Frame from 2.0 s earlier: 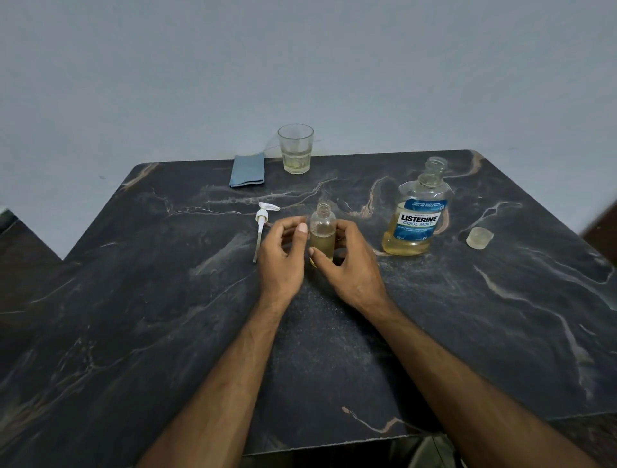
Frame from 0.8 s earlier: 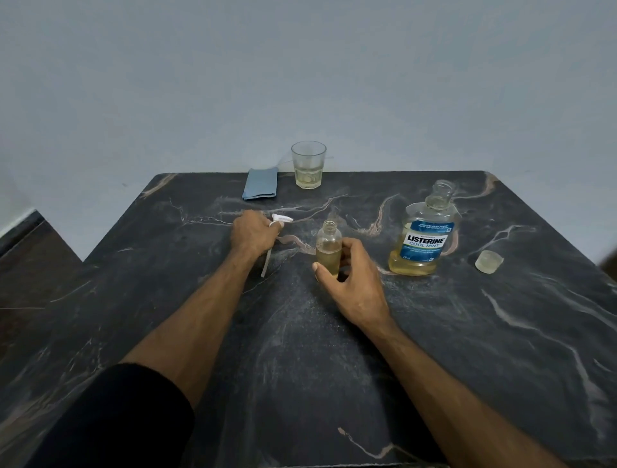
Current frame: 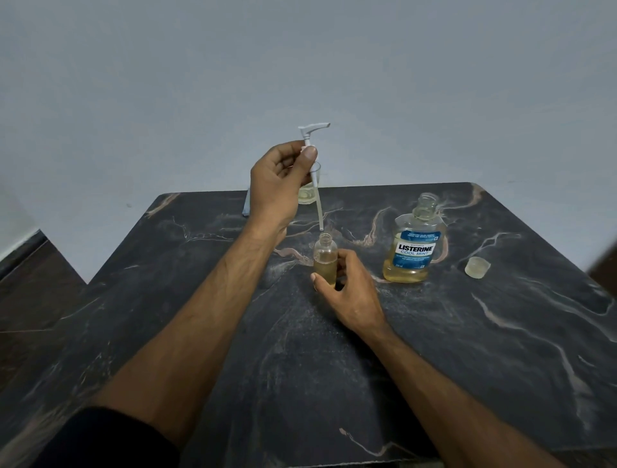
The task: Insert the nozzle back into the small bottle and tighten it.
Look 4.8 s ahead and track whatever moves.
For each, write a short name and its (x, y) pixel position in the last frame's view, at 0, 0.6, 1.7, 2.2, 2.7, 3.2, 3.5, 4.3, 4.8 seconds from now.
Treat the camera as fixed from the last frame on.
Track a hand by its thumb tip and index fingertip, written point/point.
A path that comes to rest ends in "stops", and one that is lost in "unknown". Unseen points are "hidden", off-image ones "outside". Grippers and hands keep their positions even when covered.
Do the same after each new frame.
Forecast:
white pump nozzle: (308, 150) (323, 199) (325, 231) stops
left hand: (309, 151)/(305, 146) (326, 202)/(319, 191) (336, 232)/(325, 215) (322, 232)/(329, 224) (330, 234)/(324, 225) (335, 235)/(323, 222) (326, 235)/(327, 226) (333, 232)/(329, 228) (334, 233)/(330, 230)

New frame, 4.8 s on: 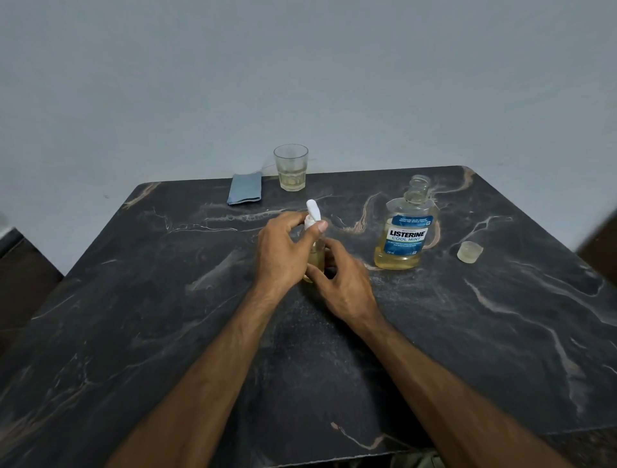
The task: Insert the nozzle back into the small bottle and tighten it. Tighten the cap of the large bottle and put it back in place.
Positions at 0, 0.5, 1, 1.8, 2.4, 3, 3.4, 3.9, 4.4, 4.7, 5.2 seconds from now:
large Listerine bottle: (407, 231) (407, 231) (407, 231) (407, 231) (404, 233) (415, 239) stops
translucent bottle cap: (469, 252) (469, 252) (469, 252) (469, 252) (476, 246) (447, 176) (432, 192) (431, 192) (430, 193) (430, 192) hidden
left hand: (322, 220)/(318, 217) (319, 222)/(320, 216) (299, 238)/(298, 225) (406, 251)/(366, 219) (401, 253)/(389, 232) (411, 261)/(400, 239) (413, 260)/(405, 241) (414, 258)/(405, 240) stops
right hand: (303, 264)/(315, 241) (300, 264)/(315, 242) (311, 261)/(330, 245) (473, 250)/(490, 243) (466, 245)/(473, 227) (448, 183)/(425, 161) (429, 197)/(409, 179) (424, 201)/(408, 183) (421, 200)/(413, 187) (417, 196)/(428, 192) (395, 178)/(426, 188)

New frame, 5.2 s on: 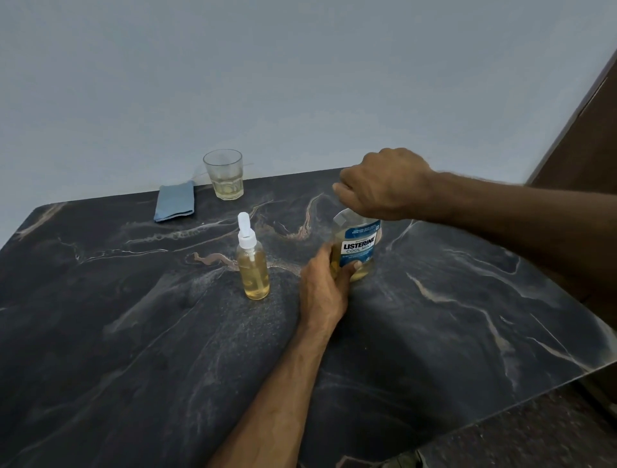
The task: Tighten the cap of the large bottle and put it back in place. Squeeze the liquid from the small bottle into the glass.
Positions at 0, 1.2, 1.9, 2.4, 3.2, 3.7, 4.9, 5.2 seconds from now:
large Listerine bottle: (357, 242) (357, 244) (357, 244) (385, 235) (429, 221) stops
translucent bottle cap: hidden hidden (365, 197) (397, 192) (444, 180) stops
left hand: (361, 258)/(345, 241) (359, 261)/(344, 244) (340, 272)/(336, 238) (323, 274)/(327, 238) (326, 274)/(329, 239) (328, 275)/(330, 239) (266, 258)/(236, 238) (250, 264)/(249, 239)
right hand: (331, 182)/(361, 189) (336, 178)/(373, 194) (367, 220)/(367, 209) (368, 259)/(388, 233) (406, 241)/(433, 227) (405, 244)/(442, 225) (272, 269)/(277, 233) (246, 262)/(264, 194)

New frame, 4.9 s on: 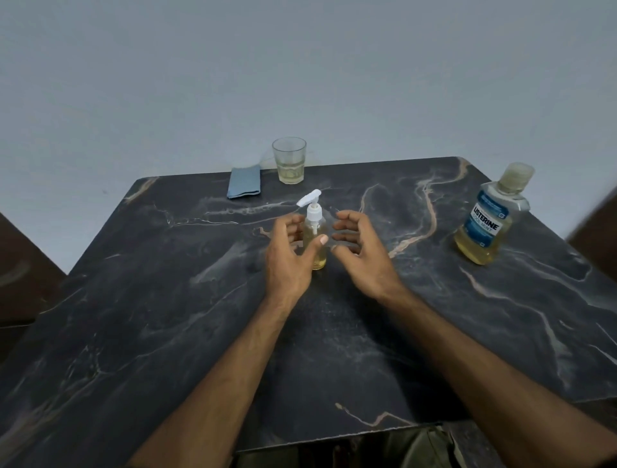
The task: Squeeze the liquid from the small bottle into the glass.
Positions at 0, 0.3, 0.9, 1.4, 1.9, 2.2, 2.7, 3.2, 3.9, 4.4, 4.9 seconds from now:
white pump nozzle: (313, 207) (319, 206) (333, 190) (339, 143) (332, 152) (346, 155) (330, 193) (320, 201) (344, 188) (349, 189) (356, 199)
small clear bottle: (315, 244) (319, 243) (324, 230) (336, 183) (335, 192) (348, 200) (348, 242) (339, 249) (356, 238) (356, 239) (352, 241)
clear drinking glass: (289, 160) (289, 160) (289, 160) (289, 160) (292, 160) (295, 170) (300, 207) (303, 213) stops
left hand: (326, 235)/(302, 215) (311, 240)/(312, 218) (309, 244)/(300, 215) (300, 166)/(266, 147) (308, 161)/(278, 145) (317, 178)/(279, 151) (322, 222)/(280, 188) (322, 221)/(286, 194) (332, 230)/(286, 195) (331, 229)/(284, 194) (329, 225)/(282, 195)
right hand: (330, 246)/(337, 214) (309, 236)/(331, 178) (312, 214)/(332, 167) (328, 161)/(338, 121) (313, 169)/(330, 130) (324, 173)/(344, 133) (311, 216)/(317, 171) (305, 220)/(309, 184) (328, 204)/(336, 170) (327, 207)/(345, 165) (330, 215)/(354, 172)

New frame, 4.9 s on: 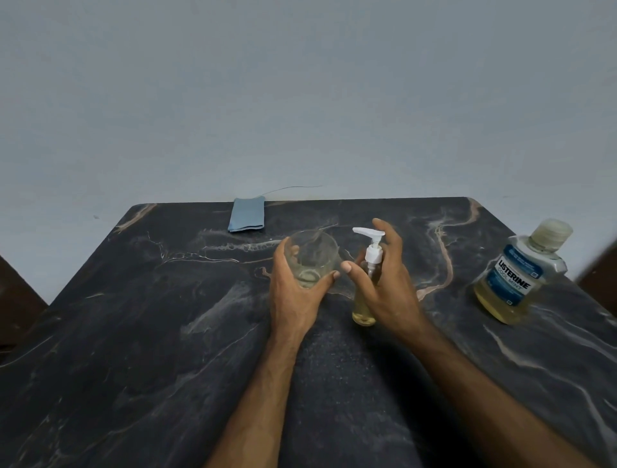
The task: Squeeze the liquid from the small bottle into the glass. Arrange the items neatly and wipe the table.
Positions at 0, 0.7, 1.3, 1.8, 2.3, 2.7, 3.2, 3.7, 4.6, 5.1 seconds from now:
white pump nozzle: (374, 248) (396, 263) (396, 261) (387, 247) (358, 200) (352, 180) (347, 170) (342, 167) stops
small clear bottle: (367, 293) (386, 300) (385, 297) (377, 281) (354, 229) (348, 206) (344, 196) (339, 193) stops
clear drinking glass: (311, 258) (311, 259) (311, 260) (310, 259) (302, 222) (297, 201) (296, 193) stops
left hand: (342, 273)/(291, 236) (339, 273)/(289, 238) (334, 287)/(289, 245) (331, 289)/(296, 262) (320, 248)/(287, 226) (310, 223)/(280, 204) (308, 215)/(282, 197) (306, 212)/(283, 198) stops
right hand: (343, 264)/(373, 219) (372, 276)/(370, 257) (366, 305)/(385, 271) (361, 305)/(374, 271) (343, 250)/(355, 231) (339, 226)/(349, 213) (334, 214)/(344, 207) (330, 210)/(340, 208) stops

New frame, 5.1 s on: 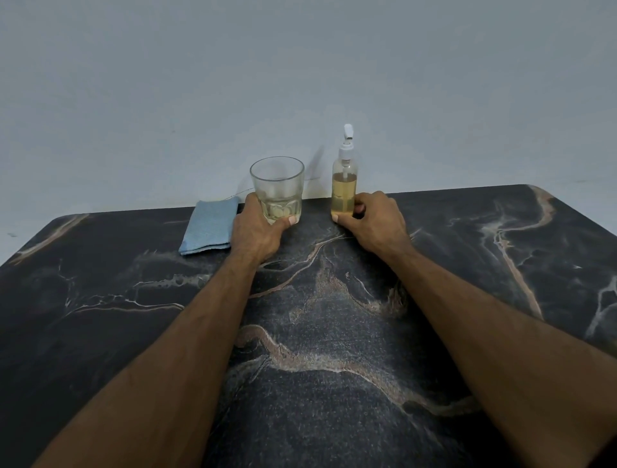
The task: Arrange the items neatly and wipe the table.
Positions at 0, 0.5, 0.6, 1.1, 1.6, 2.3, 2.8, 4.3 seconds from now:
large Listerine bottle: outside outside outside outside outside outside outside (480, 243)
translucent bottle cap: outside outside outside outside outside outside outside (509, 179)
left hand: (295, 215)/(265, 198) (294, 216)/(266, 199) (294, 216)/(265, 199) (291, 215)/(263, 199) (295, 223)/(266, 202) (411, 375)/(373, 311) (463, 451)/(417, 361) (363, 333)/(335, 273)
right hand: (331, 213)/(348, 209) (331, 213)/(349, 212) (330, 212)/(350, 212) (330, 213)/(349, 210) (333, 220)/(352, 208) (463, 351)/(461, 316) outside (464, 288)/(480, 247)

